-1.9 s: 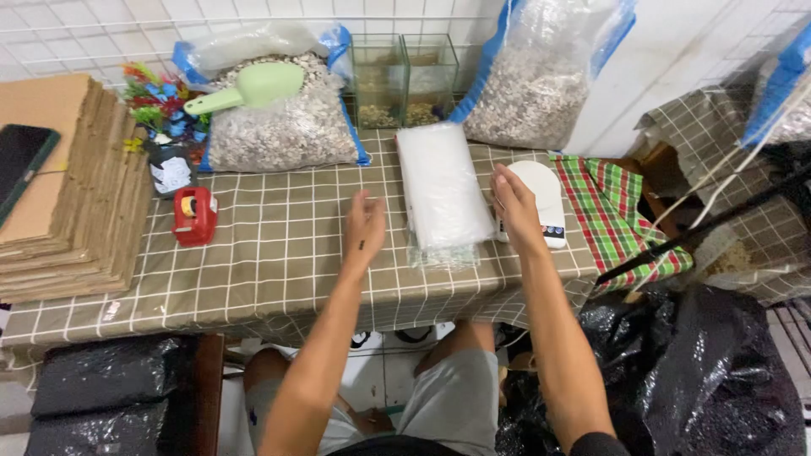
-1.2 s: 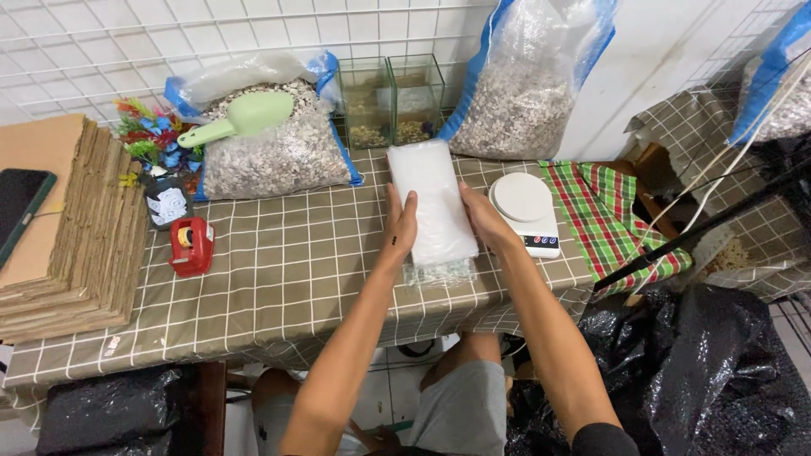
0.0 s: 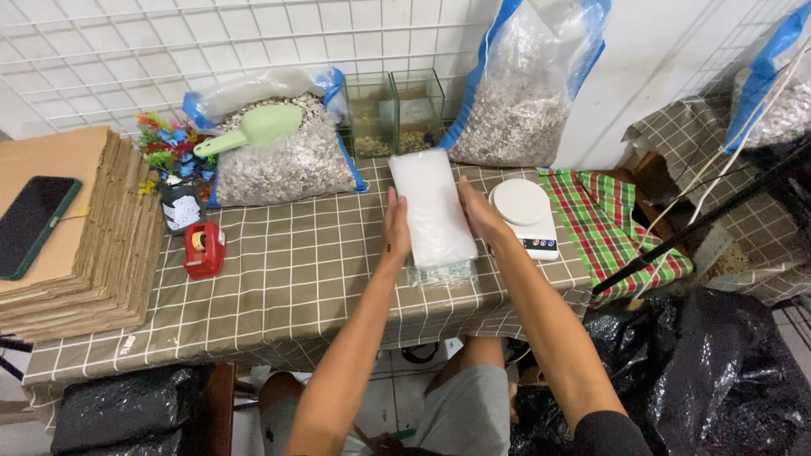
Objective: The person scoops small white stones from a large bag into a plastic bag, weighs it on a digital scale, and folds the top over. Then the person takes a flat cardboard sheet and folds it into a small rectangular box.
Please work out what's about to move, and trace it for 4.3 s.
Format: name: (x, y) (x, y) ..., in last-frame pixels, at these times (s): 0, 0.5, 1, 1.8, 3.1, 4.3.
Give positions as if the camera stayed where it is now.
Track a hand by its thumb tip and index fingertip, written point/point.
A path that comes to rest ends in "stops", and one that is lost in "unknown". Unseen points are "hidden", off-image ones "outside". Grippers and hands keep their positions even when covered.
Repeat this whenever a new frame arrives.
small clear plastic bag: hidden hidden (428, 205) (430, 205) (300, 238) (326, 246)
left hand: (401, 196)/(390, 187) (324, 246)/(330, 239) (323, 246)/(331, 241) (322, 246)/(332, 242) (246, 243)/(251, 242) (319, 271)/(304, 227)
right hand: (458, 172)/(447, 183) (423, 229)/(424, 207) (425, 223)/(422, 216) (428, 219)/(426, 215) (377, 255)/(372, 269) (338, 226)/(348, 246)

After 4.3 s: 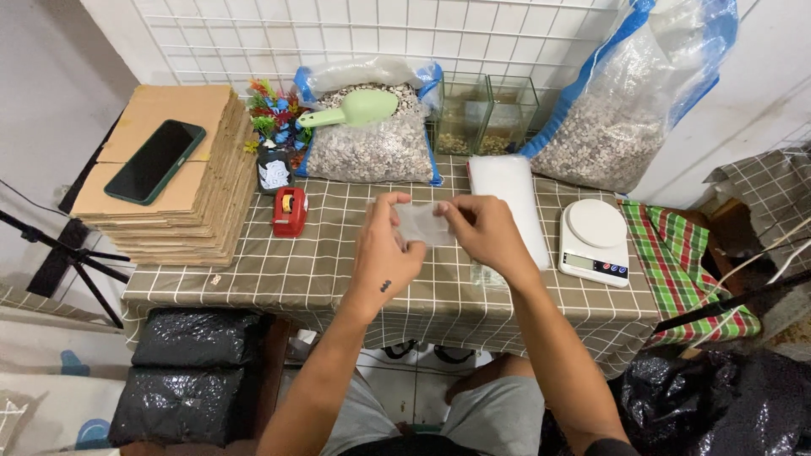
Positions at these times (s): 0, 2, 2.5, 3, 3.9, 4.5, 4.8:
light green plastic scoop: (357, 109) (357, 109) (357, 109) (357, 109) (357, 109) (352, 91) (337, 95)
small clear plastic bag: (422, 223) (423, 239) (427, 242) (431, 246) (431, 214) stops
left hand: (411, 245)/(406, 202) (395, 238)/(409, 225) (401, 239)/(416, 220) (407, 242)/(419, 222) (331, 137)/(329, 101) (315, 116)/(323, 96) (312, 83)/(307, 86)

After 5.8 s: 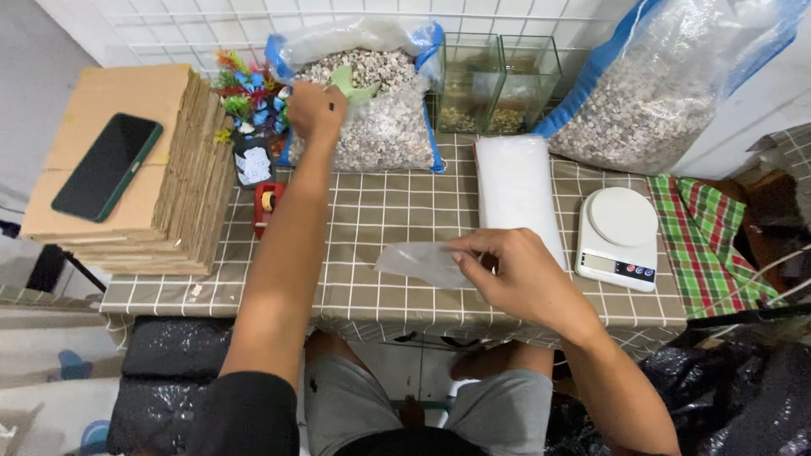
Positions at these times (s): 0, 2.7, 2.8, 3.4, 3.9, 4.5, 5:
light green plastic scoop: (347, 86) (328, 97) stops
small clear plastic bag: (424, 263) (416, 248) (395, 276) (411, 342) (379, 365) (299, 433) (297, 451)
dark smartphone in a green case: (108, 166) (108, 166) (108, 166) (108, 166) (108, 166) (108, 166) outside
left hand: (332, 91)/(327, 100) outside (138, 443)/(114, 436) (364, 328)/(366, 281) (344, 366)/(343, 364) outside outside
right hand: (458, 259)/(440, 247) (462, 227)/(449, 214) (447, 257)/(427, 246) (433, 328)/(412, 316) (401, 346)/(396, 340) (310, 421)/(317, 411) (301, 437)/(305, 424)

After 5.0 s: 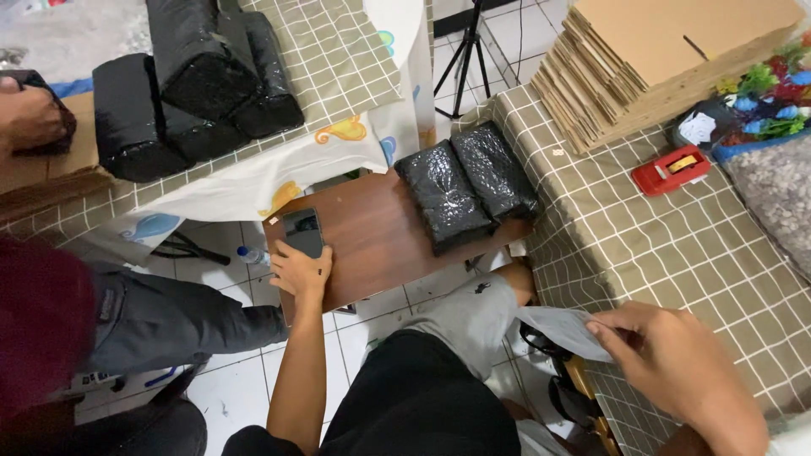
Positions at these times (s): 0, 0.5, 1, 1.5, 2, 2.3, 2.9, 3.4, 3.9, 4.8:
light green plastic scoop: (0, 0) (0, 0) (0, 0) outside outside outside outside outside outside outside
small clear plastic bag: (561, 331) (632, 326) outside (801, 412) outside outside outside outside (804, 301) (803, 335)
dark smartphone in a green case: (303, 238) (326, 250) hidden hidden hidden hidden hidden hidden hidden hidden
left hand: (328, 249)/(277, 243) (408, 192)/(374, 165) outside outside outside outside outside outside outside (768, 221)/(805, 208)
right hand: (589, 332)/(583, 327) (684, 345)/(672, 338) outside outside outside outside outside outside outside outside

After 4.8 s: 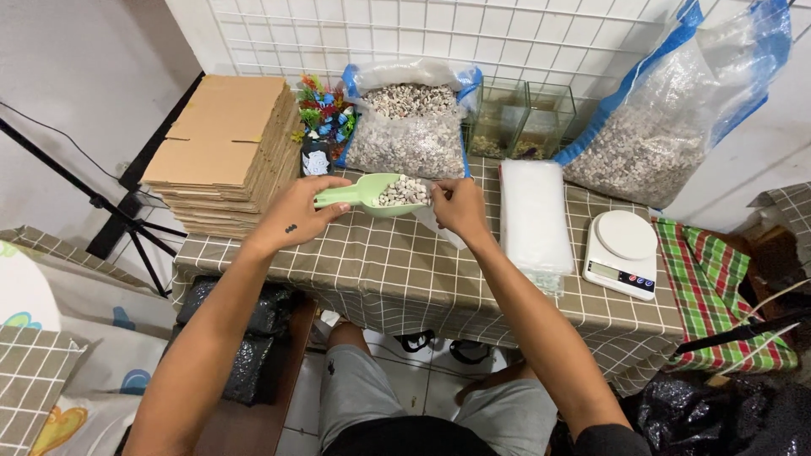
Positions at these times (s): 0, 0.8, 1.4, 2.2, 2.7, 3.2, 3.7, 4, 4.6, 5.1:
light green plastic scoop: (378, 194) (426, 167) (400, 99) (400, 86) (383, 91) (400, 108) (392, 98) (386, 103) (435, 135) (451, 156)
small clear plastic bag: (441, 224) (453, 213) (455, 206) (459, 199) (457, 199) (460, 206) (467, 203) (469, 205) (472, 208) (474, 217)
left hand: (349, 210)/(355, 188) (415, 138)/(409, 130) (384, 93)/(369, 74) (380, 111)/(375, 86) (367, 111)/(361, 87) (385, 123)/(382, 109) (383, 115)/(374, 100) (364, 123)/(366, 102) (390, 147)/(407, 123) (407, 162)/(425, 137)
right hand: (433, 188)/(428, 187) (446, 158)/(438, 171) (481, 168)/(476, 160) (481, 184)/(487, 180) (472, 173)/(457, 169) (479, 200)/(470, 190) (487, 191)/(476, 175) (484, 188)/(476, 174) (494, 183)/(486, 167) (501, 189)/(493, 168)

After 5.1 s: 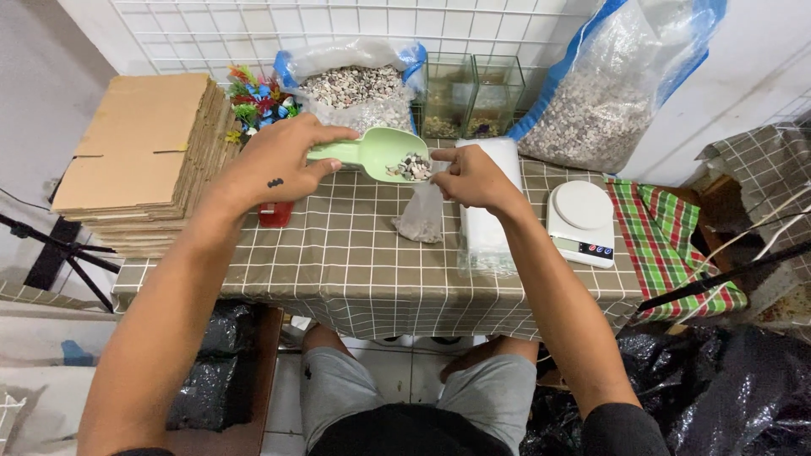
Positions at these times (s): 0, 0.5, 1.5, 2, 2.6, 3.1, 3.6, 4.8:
light green plastic scoop: (381, 153) (386, 154) (337, 81) (343, 95) stops
small clear plastic bag: (422, 209) (422, 209) (429, 190) (426, 174) (614, 137) (712, 171) (725, 180) (619, 165)
left hand: (334, 165)/(352, 134) (339, 162)/(356, 134) (329, 103)/(324, 81) (347, 145)/(323, 122) (447, 215)/(449, 208) (563, 280)/(589, 252) (573, 279)/(583, 250) (394, 227)/(397, 226)
right hand: (445, 178)/(436, 155) (444, 179)/(433, 155) (445, 163)/(453, 147) (445, 140)/(429, 160) (684, 69)/(646, 77) outside/(765, 110) outside/(774, 112) (670, 117)/(649, 124)

